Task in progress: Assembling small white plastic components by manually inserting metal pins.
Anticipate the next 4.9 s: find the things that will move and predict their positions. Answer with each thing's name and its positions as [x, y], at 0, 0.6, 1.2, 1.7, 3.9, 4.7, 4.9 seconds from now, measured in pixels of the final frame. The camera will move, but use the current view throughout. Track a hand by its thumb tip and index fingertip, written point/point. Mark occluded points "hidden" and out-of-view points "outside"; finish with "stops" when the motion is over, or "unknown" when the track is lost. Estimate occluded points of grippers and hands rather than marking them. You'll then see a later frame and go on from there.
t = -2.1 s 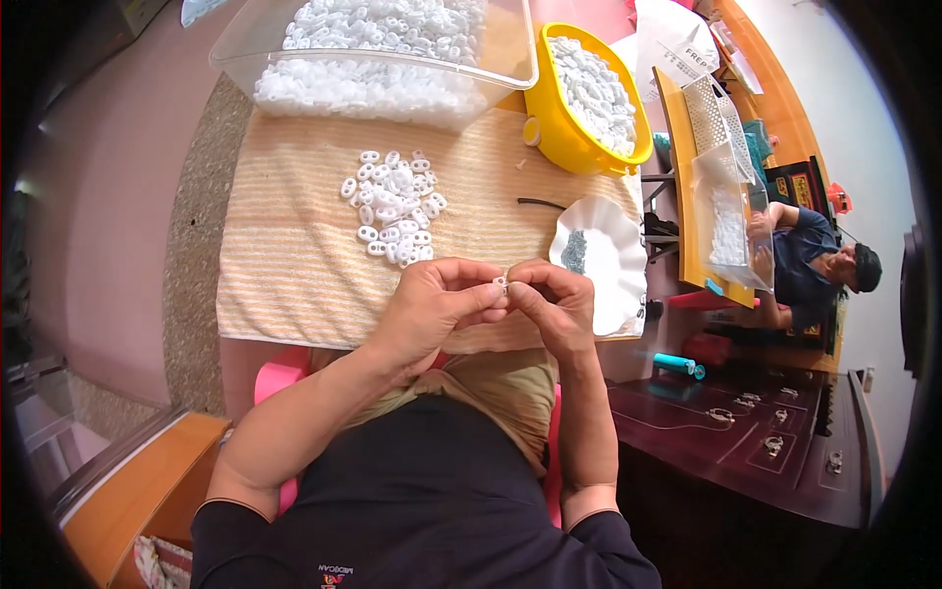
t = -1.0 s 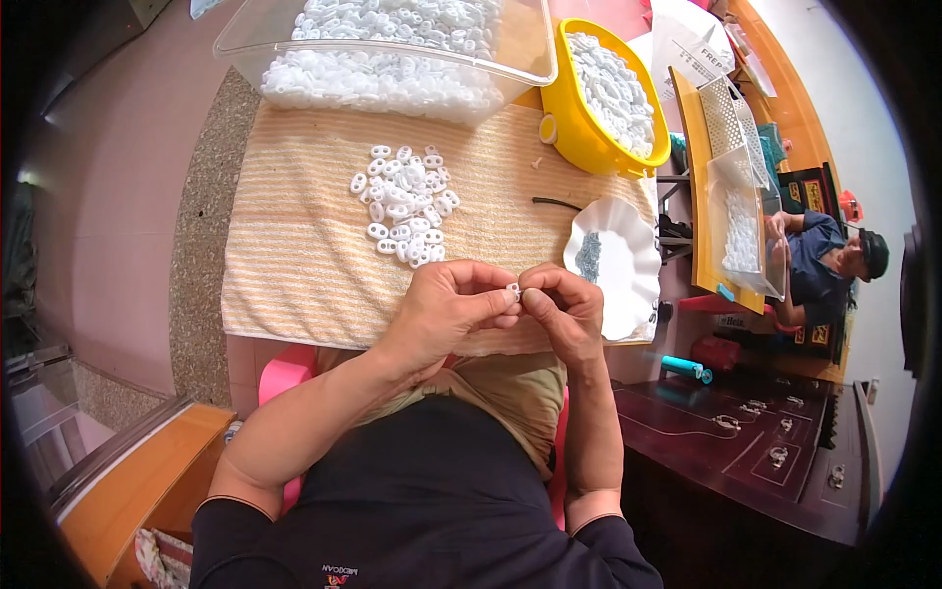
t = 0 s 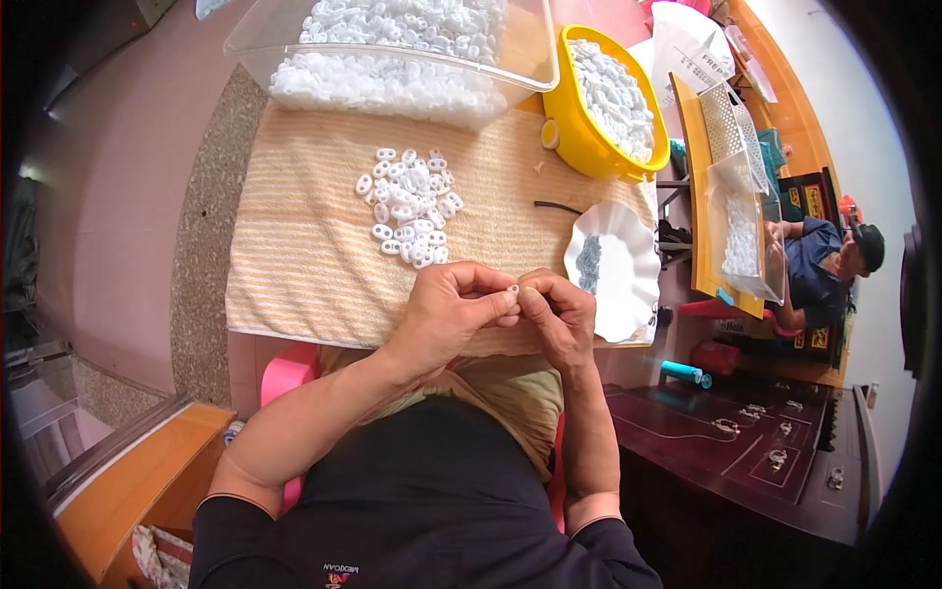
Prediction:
small white plastic insert: [514, 290] [514, 292] [515, 287] [510, 289] [528, 318] [496, 271] [493, 268]
small metal pin: hidden [521, 294] [523, 287] [519, 290] [537, 319] [503, 272] [500, 268]
white oval two-hole plastic shell: hidden hidden hidden hidden [493, 256] [520, 256] [518, 261]
left hand: [512, 295]/[517, 286] [511, 295]/[516, 288] [512, 291]/[517, 281] [507, 290]/[512, 281] [528, 323]/[531, 312] [492, 272]/[496, 265] [487, 269]/[492, 262]
right hand: [523, 289]/[517, 297] [530, 291]/[520, 290] [622, 485]/[544, 468] unknown

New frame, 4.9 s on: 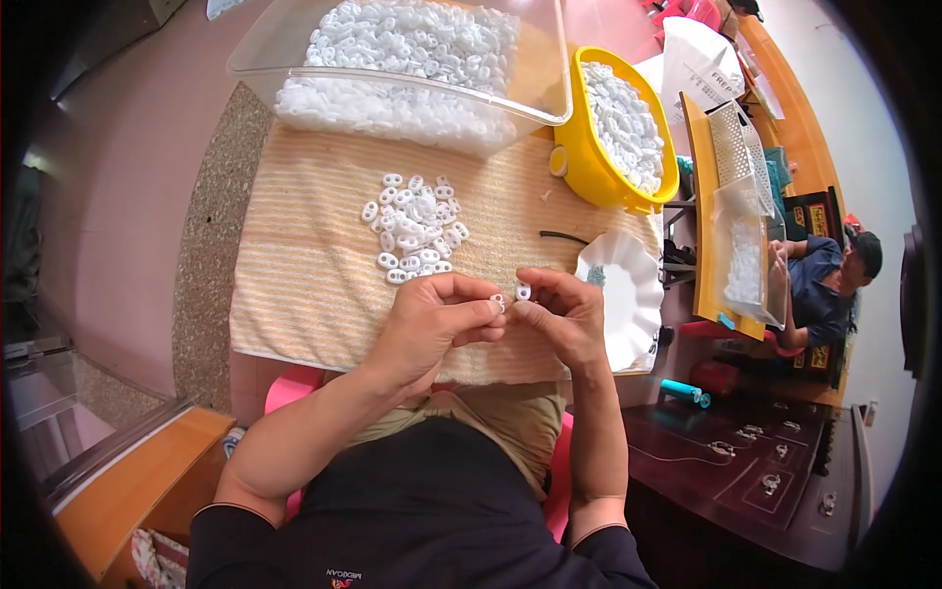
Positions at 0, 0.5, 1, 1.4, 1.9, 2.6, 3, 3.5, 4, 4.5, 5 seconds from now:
white oval two-hole plastic shell: [523, 292] [518, 294] [516, 300] [518, 301] [517, 301] [511, 306] [511, 309] [513, 310] [511, 311] [517, 311] [522, 317]
right hand: [520, 304]/[520, 277] [516, 301]/[512, 280] [515, 312]/[511, 282] [517, 314]/[512, 281] [516, 315]/[511, 282] [510, 320]/[503, 286] [510, 320]/[503, 291] [512, 323]/[504, 299] [512, 324]/[507, 300] [514, 321]/[508, 296] [521, 336]/[515, 299]

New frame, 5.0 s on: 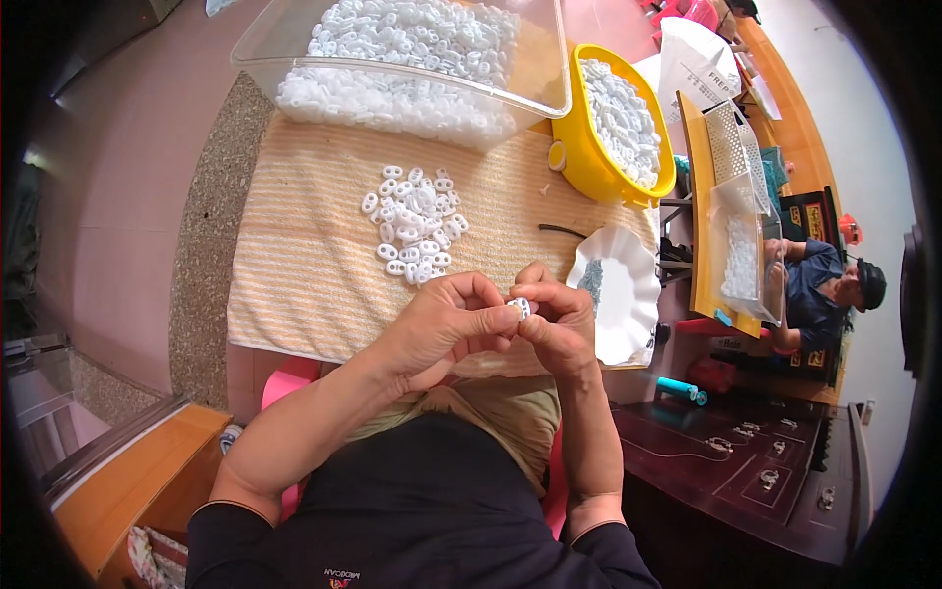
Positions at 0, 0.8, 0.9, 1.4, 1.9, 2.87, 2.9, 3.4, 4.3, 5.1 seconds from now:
white oval two-hole plastic shell: [521, 308] [537, 303] [572, 269] hidden hidden hidden hidden hidden hidden hidden
small white plastic insert: hidden hidden hidden hidden [436, 269] [503, 282] [505, 283] [509, 294] [519, 303] [518, 307]
left hand: [511, 310]/[503, 311] [515, 309]/[509, 313] [517, 304]/[513, 311] [558, 404]/[545, 398] [560, 426]/[548, 417] [499, 285]/[499, 281] [498, 286]/[501, 282] [501, 294]/[502, 288] [512, 308]/[513, 295] [514, 311]/[514, 299]
right hand: [521, 327]/[514, 290] [531, 308]/[540, 297] [566, 268]/[573, 260] [510, 250]/[513, 235] [443, 288]/[445, 270] [511, 289]/[511, 279] [511, 292]/[511, 280] [516, 314]/[517, 299] [608, 292]/[610, 282] [619, 292]/[617, 283]

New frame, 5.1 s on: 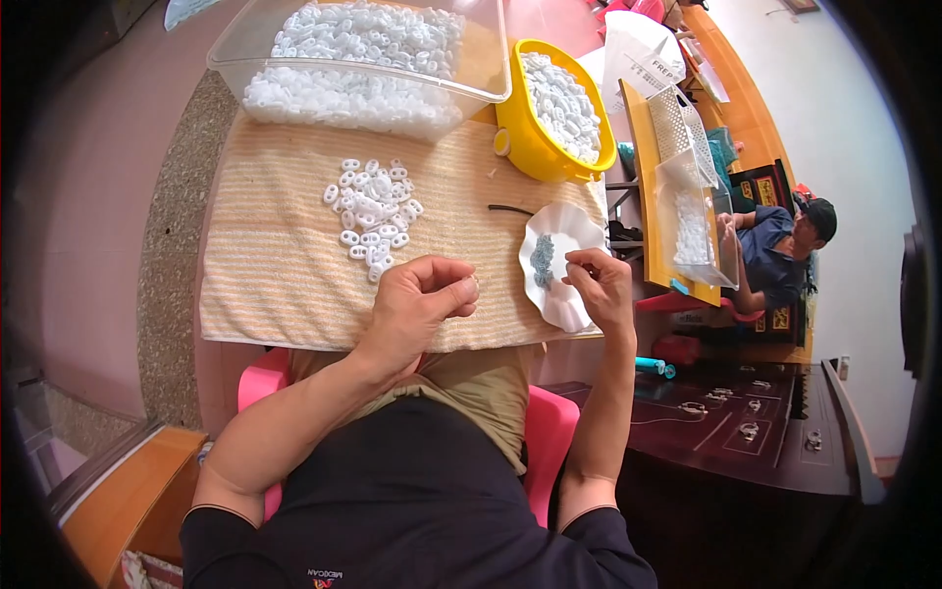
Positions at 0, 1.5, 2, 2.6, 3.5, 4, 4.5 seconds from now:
small metal pin: [567, 264] [478, 289] stops
right hand: [572, 265]/[570, 257] [484, 291]/[482, 287] [484, 291]/[482, 286] [483, 292]/[481, 287] [479, 292]/[477, 299] [488, 286]/[477, 288] [483, 288]/[478, 289]

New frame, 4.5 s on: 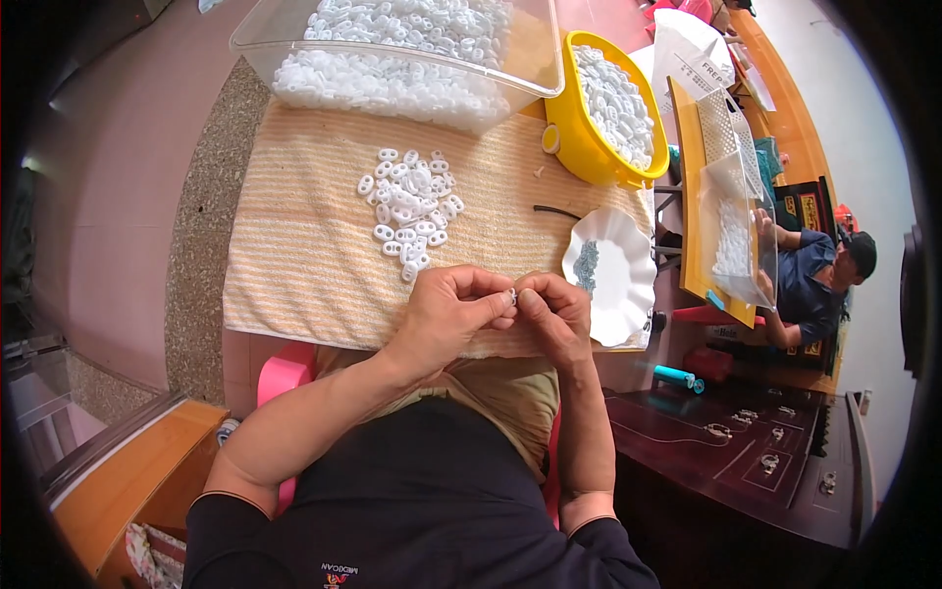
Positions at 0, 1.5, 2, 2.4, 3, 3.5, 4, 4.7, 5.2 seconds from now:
small white plastic insert: [512, 296] [536, 313] [543, 320] [539, 312] [505, 274] [495, 264] stops
small metal pin: [517, 296] [543, 314] [551, 321] [548, 314] hidden hidden hidden hidden [501, 269]
white oval two-hole plastic shell: hidden hidden [443, 232] [469, 229] [513, 263] [510, 274] [508, 275] [510, 276] [518, 271]
left hand: [510, 296]/[515, 289] [531, 316]/[539, 307] [538, 324]/[547, 312] [535, 317]/[542, 308] [499, 275]/[506, 266] [488, 268]/[494, 257] stops
right hand: [521, 294]/[516, 294] [504, 288]/[505, 270] [462, 260]/[456, 232] [479, 242]/[484, 233] [523, 271]/[514, 250] [518, 282]/[508, 261] [520, 280]/[510, 265] [512, 288]/[511, 260] [522, 282]/[519, 255]

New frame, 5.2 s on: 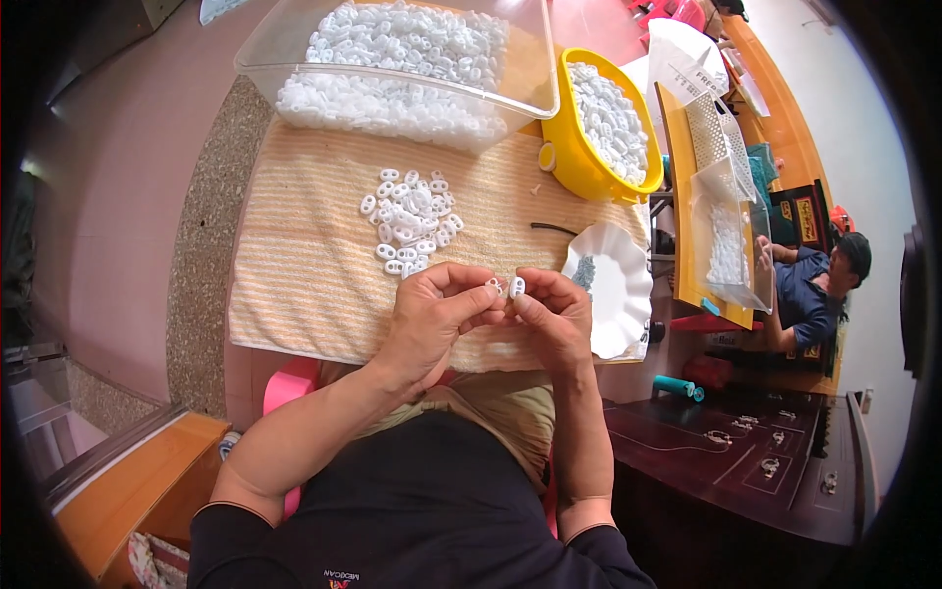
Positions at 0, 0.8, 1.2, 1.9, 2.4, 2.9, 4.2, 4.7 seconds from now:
small white plastic insert: [493, 286] [496, 297] [496, 299] [500, 300] [502, 303] [508, 304] hidden hidden
white oval two-hole plastic shell: [517, 287] [517, 294] [514, 296] [510, 300] [511, 303] [516, 304] [533, 320] [639, 169]
left hand: [490, 288]/[491, 277] [495, 298]/[495, 291] [494, 300]/[497, 292] [500, 304]/[499, 295] [500, 305]/[501, 301] [504, 306]/[505, 303] [519, 320]/[511, 322] [534, 329]/[525, 335]
right hand: [521, 298]/[517, 271] [521, 304]/[515, 276] [518, 308]/[513, 279] [513, 312]/[508, 285] [515, 312]/[509, 286] [520, 316]/[513, 289] [526, 328]/[533, 316] [634, 171]/[640, 161]

